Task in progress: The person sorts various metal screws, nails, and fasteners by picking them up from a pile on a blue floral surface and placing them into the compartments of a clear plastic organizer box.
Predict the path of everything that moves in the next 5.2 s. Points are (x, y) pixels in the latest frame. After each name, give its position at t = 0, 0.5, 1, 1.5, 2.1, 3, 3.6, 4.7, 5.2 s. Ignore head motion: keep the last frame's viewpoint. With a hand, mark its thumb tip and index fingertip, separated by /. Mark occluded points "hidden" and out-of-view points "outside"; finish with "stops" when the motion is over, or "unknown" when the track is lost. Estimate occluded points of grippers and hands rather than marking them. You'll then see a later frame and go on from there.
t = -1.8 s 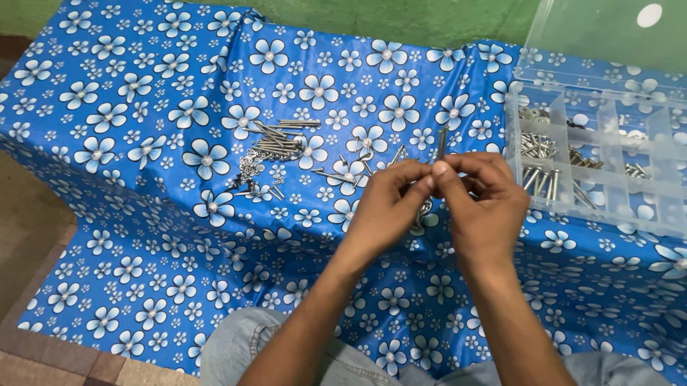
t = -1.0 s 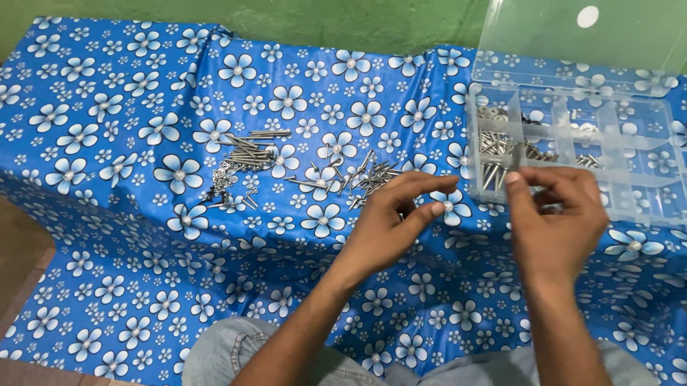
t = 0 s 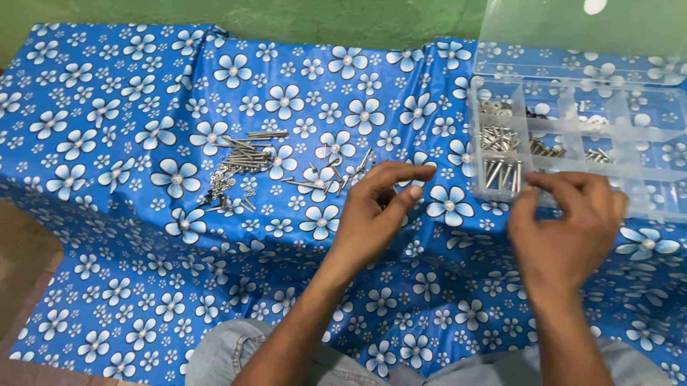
long steel screw: (268, 133) (268, 133) (275, 141) (280, 149) (345, 167) (412, 173) (421, 170) (541, 170) (552, 181)
left hand: (420, 191)/(432, 171) (288, 146)/(291, 135) (245, 139)/(253, 131) (252, 141)/(262, 133) (335, 175)/(345, 153) (402, 193)/(408, 185) (407, 190)/(416, 187) (413, 194)/(423, 191) (413, 193)/(423, 190)
right hand: (531, 195)/(527, 185) (320, 156)/(317, 148) (276, 139)/(269, 130) (301, 151)/(299, 142) (358, 167)/(360, 158) (412, 190)/(411, 180) (418, 191)/(418, 182) (537, 185)/(542, 179) (567, 189)/(564, 187)

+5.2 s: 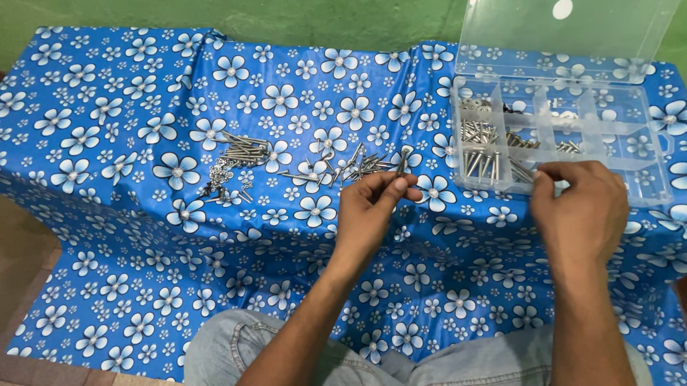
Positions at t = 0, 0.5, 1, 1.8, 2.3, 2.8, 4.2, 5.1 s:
long steel screw: (403, 164) (408, 166) (411, 173) (532, 160) hidden hidden hidden hidden
left hand: (403, 181)/(413, 179) (408, 183)/(421, 182) (399, 181)/(415, 196) (397, 183)/(408, 169) (408, 185)/(411, 169) (398, 180)/(389, 161) (308, 156)/(309, 148) (211, 149)/(211, 139)
right hand: (545, 179)/(544, 178) (490, 185)/(495, 175) (413, 185)/(412, 176) (542, 176)/(540, 174) (462, 180)/(462, 170) (408, 175)/(402, 168) (362, 162)/(361, 158) (264, 155)/(269, 151)

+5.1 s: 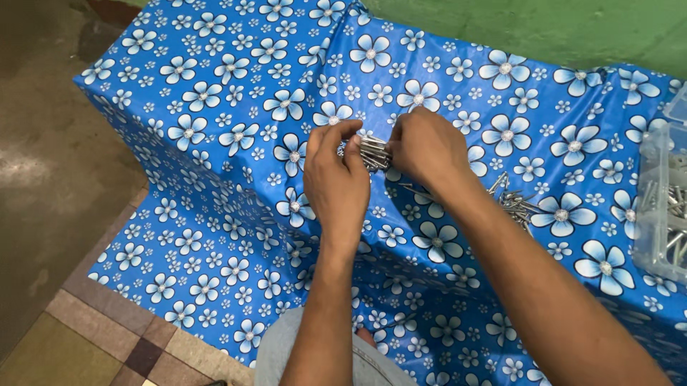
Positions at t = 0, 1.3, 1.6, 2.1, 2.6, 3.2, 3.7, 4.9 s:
long steel screw: hidden (539, 169) (608, 206) outside hidden hidden hidden hidden
long steel screw: hidden hidden hidden hidden hidden hidden (441, 159) (595, 184)
left hand: (356, 138)/(358, 126) (518, 195)/(525, 192) (548, 213)/(555, 209) (512, 193)/(522, 189) (420, 140)/(426, 138) (397, 136)/(405, 130) (429, 165)/(439, 146) (560, 226)/(566, 174)
right hand: (393, 150)/(397, 147) (534, 189)/(535, 178) (619, 219)/(624, 203) outside (497, 196)/(494, 186) (407, 157)/(410, 153) (463, 174)/(466, 170) (588, 208)/(590, 195)

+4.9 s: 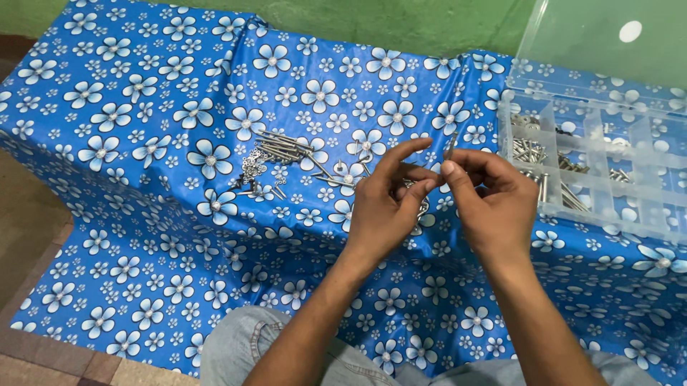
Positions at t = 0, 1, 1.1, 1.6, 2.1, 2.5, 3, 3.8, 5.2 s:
long steel screw: (451, 146) (482, 163) (486, 165) (552, 179) (579, 180) hidden hidden hidden hidden
left hand: (431, 184)/(425, 140) (449, 208)/(456, 161) (451, 215)/(459, 168) (510, 240)/(527, 190) (564, 210)/(586, 161) (537, 208)/(552, 167) (400, 151)/(398, 118) (301, 131)/(305, 116) (480, 188)/(490, 141)
right hand: (449, 166)/(451, 156) (477, 180)/(480, 172) (481, 181)/(483, 173) (553, 195)/(558, 184) (591, 187)/(595, 173) (609, 192)/(613, 177) (550, 198)/(553, 183) (372, 181)/(364, 171) (538, 160)/(573, 124)

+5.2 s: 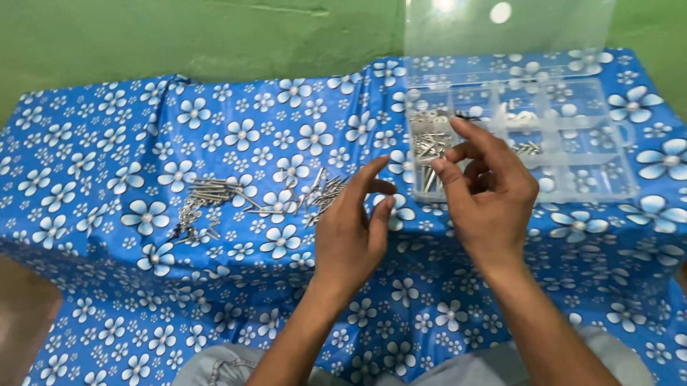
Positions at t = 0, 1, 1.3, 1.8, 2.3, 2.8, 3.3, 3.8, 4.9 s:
short steel screw: (440, 158) (528, 144) hidden hidden hidden hidden hidden hidden hidden
left hand: (390, 200)/(383, 156) (516, 155)/(520, 108) (483, 161)/(484, 114) (280, 171)/(272, 142) (233, 182)/(231, 165) (213, 181)/(211, 166) (185, 189)/(185, 176) (187, 190)/(187, 176) (375, 182)/(383, 179)
right hand: (438, 162)/(457, 122) (525, 146)/(535, 118) (541, 134)/(553, 107) (395, 173)/(394, 154) (345, 189)/(338, 180) (337, 211)/(335, 201) (260, 212)/(261, 208) (272, 215)/(270, 214) (383, 184)/(381, 166)

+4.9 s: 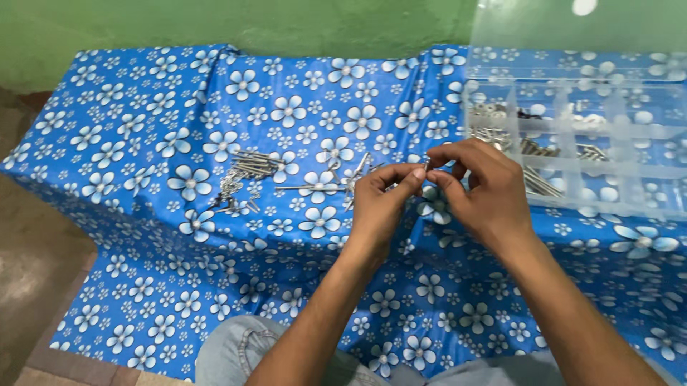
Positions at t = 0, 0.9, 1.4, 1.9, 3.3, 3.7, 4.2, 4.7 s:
short steel screw: (426, 165) (591, 145) hidden hidden hidden hidden hidden hidden
short steel screw: hidden hidden hidden hidden (449, 168) (494, 151) (569, 137) (612, 131)
left hand: (422, 171)/(428, 169) (557, 165)/(562, 155) (382, 186)/(379, 161) (299, 176)/(295, 158) (434, 193)/(428, 190) (480, 187)/(476, 175) (503, 155)/(513, 146) (502, 148)/(511, 136)
right hand: (431, 173)/(431, 154) (599, 144)/(605, 123) (496, 154)/(497, 130) (343, 199)/(340, 191) (441, 177)/(448, 152) (491, 164)/(508, 125) (569, 149)/(585, 112) (608, 142)/(632, 107)

